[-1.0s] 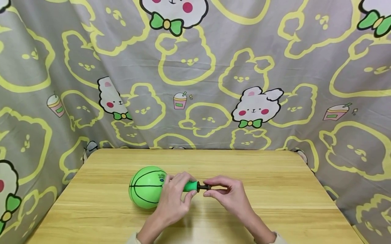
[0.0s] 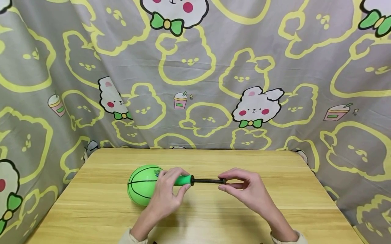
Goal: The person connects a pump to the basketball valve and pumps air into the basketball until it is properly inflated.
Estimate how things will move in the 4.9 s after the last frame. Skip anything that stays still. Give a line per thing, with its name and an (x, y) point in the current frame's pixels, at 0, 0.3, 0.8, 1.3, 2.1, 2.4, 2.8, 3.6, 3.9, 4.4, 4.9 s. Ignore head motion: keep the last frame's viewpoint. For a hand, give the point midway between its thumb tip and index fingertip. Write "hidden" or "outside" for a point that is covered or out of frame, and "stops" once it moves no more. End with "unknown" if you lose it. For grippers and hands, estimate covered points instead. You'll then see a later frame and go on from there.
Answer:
left hand: (190, 182) (188, 181) (189, 183) (190, 184) (197, 191) (198, 189) (192, 184) (190, 183) (190, 184) (195, 188) (198, 190)
right hand: (220, 185) (227, 184) (226, 183) (220, 184) (204, 189) (207, 190) (220, 186) (226, 183) (221, 183) (208, 188) (205, 191)

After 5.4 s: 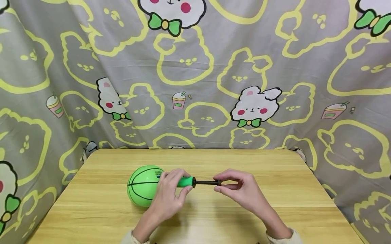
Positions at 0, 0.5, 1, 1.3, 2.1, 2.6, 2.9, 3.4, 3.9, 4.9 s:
left hand: (192, 184) (189, 182) (189, 183) (190, 184) (196, 190) (196, 188) (192, 185) (188, 182) (189, 183) (197, 191)
right hand: (216, 186) (227, 184) (226, 182) (220, 184) (204, 190) (209, 190) (217, 186) (227, 184) (225, 183) (204, 190)

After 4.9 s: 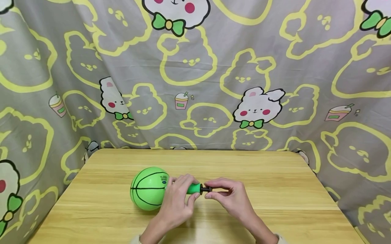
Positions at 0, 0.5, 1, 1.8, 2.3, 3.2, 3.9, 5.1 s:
green and black hand pump: (196, 188) (196, 185) (195, 181) (195, 182) (195, 186) (196, 183) (194, 180) (195, 187)
left hand: (199, 192) (198, 188) (193, 184) (194, 185) (198, 189) (195, 185) (191, 183) (198, 191)
right hand: (206, 192) (216, 188) (232, 185) (225, 184) (211, 188) (217, 187) (230, 184) (207, 190)

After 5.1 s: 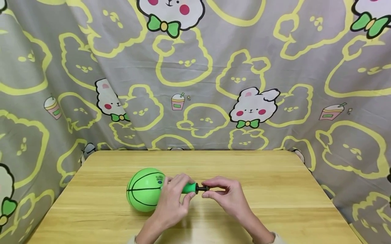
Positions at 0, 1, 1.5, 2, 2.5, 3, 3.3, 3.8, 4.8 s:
left hand: (195, 191) (193, 187) (190, 184) (189, 184) (193, 188) (197, 192) (196, 191) (192, 186) (190, 185)
right hand: (203, 190) (214, 187) (226, 183) (225, 183) (212, 187) (203, 191) (204, 192) (214, 188) (219, 184)

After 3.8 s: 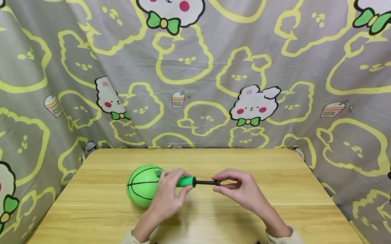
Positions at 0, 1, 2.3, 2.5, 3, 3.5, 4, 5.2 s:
right hand: (215, 186) (219, 182) (211, 189) (216, 187) (229, 183) (224, 182) (211, 183) (216, 194)

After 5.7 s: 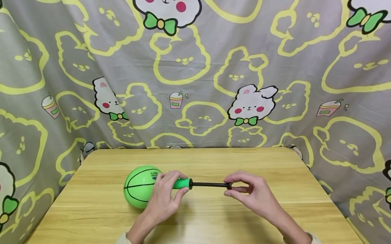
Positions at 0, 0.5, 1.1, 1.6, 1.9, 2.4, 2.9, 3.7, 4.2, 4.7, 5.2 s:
left hand: (188, 186) (190, 187) (195, 188) stops
right hand: (226, 190) (221, 188) (203, 188) (205, 188) (212, 190) (227, 190) (230, 189) (212, 187) (204, 189) (201, 191) (211, 192)

